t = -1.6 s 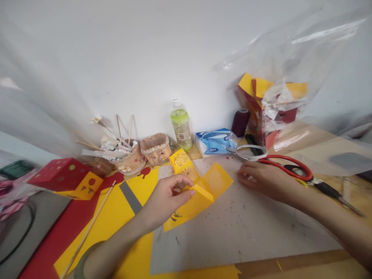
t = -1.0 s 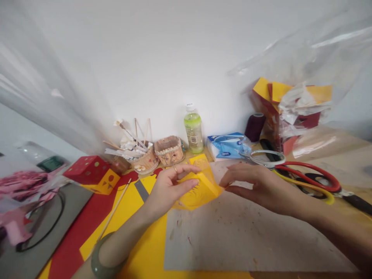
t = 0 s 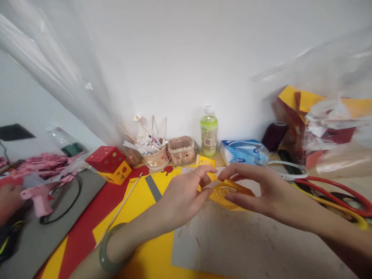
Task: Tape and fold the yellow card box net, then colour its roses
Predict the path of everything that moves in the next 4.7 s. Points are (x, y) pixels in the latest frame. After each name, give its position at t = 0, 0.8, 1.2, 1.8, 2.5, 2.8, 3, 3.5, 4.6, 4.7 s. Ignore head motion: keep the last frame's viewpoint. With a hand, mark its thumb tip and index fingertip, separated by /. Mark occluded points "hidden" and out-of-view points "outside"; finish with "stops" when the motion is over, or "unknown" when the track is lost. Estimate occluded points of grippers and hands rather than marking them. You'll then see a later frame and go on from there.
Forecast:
yellow card box net with rose cut-outs: (226, 192) (223, 191) (220, 194) (219, 196) (220, 191) (220, 189) (219, 190) (217, 190) (217, 184) (216, 184)
left hand: (212, 186)/(218, 172) (213, 178)/(222, 177) (214, 179)/(216, 175) (214, 185)/(213, 181) (213, 175)/(217, 175) (213, 177)/(220, 174) (213, 177)/(220, 175) (211, 177)/(218, 178) (205, 172)/(209, 174) (206, 174)/(210, 176)
right hand: (226, 190)/(223, 185) (219, 179)/(221, 185) (215, 184)/(215, 189) (217, 189)/(217, 192) (213, 179)/(214, 183) (215, 177)/(215, 183) (216, 179)/(213, 183) (214, 180)/(212, 185) (221, 172)/(216, 167) (220, 174)/(214, 172)

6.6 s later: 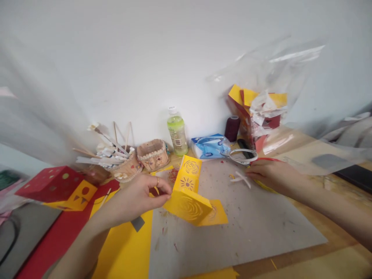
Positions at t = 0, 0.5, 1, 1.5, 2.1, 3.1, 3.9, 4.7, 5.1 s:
yellow card box net with rose cut-outs: (191, 198) (190, 201) (187, 200) (194, 191) (194, 186) (193, 179) stops
left hand: (166, 195)/(170, 200) (170, 207)/(174, 214) (178, 164)/(175, 158) (183, 167)/(187, 164) (181, 170)/(187, 167) (182, 174)/(184, 170) (185, 175)/(183, 173) stops

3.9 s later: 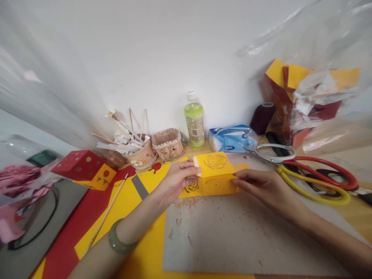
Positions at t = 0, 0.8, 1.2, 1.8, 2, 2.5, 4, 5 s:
left hand: (204, 170)/(201, 168) (204, 171)/(202, 169) (205, 172)/(202, 171) (205, 173)/(204, 172) (205, 173)/(204, 172) (205, 173)/(205, 173) (210, 177)/(210, 172) (211, 181)/(209, 169)

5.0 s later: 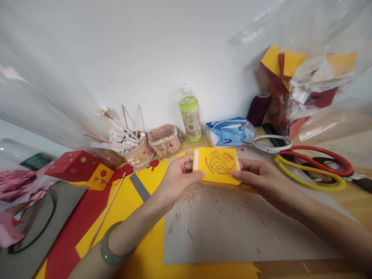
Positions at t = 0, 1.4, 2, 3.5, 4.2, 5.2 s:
yellow card box net with rose cut-outs: (217, 167) (218, 165) (218, 165) (221, 161) (228, 169) (228, 169)
left hand: (208, 174)/(207, 163) (211, 175)/(209, 161) (218, 182)/(218, 174) (217, 178)/(211, 183) (234, 192)/(230, 180) (214, 188)/(219, 189)
right hand: (229, 172)/(225, 176) (229, 175)/(216, 166) (227, 178)/(217, 169) (233, 178)/(220, 168) (233, 174)/(226, 169) unknown

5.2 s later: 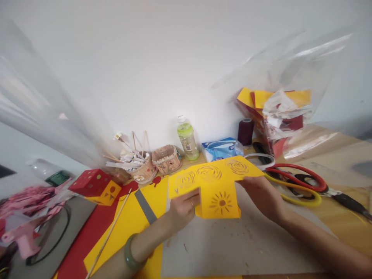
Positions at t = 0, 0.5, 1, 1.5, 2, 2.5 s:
yellow card box net with rose cut-outs: (215, 184) (208, 179) (208, 198) (209, 215) (210, 222) (214, 224)
left hand: (203, 201)/(209, 202) (208, 200)/(206, 183) (203, 194)/(202, 187) (203, 201)/(203, 197) (207, 207)/(207, 203) (207, 218)/(209, 214)

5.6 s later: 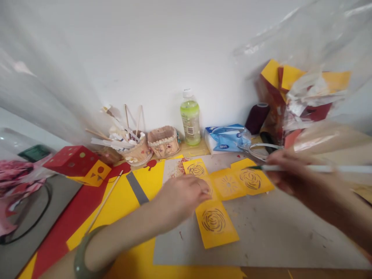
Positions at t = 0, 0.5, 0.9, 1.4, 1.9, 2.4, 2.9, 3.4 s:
yellow card box net with rose cut-outs: (218, 194) (206, 191) stops
white marker pen with green tip: (308, 168) (270, 185) (265, 186) (266, 187) (266, 186) (264, 187) (268, 186) (268, 186)
left hand: (210, 192)/(206, 194) (229, 208)/(228, 205) stops
right hand: (260, 163)/(264, 179) (238, 179)/(248, 186) (235, 178)/(246, 186) (237, 180)/(247, 187) (236, 180)/(246, 187) (235, 180)/(246, 187) (237, 179)/(248, 186) (238, 181)/(249, 187)

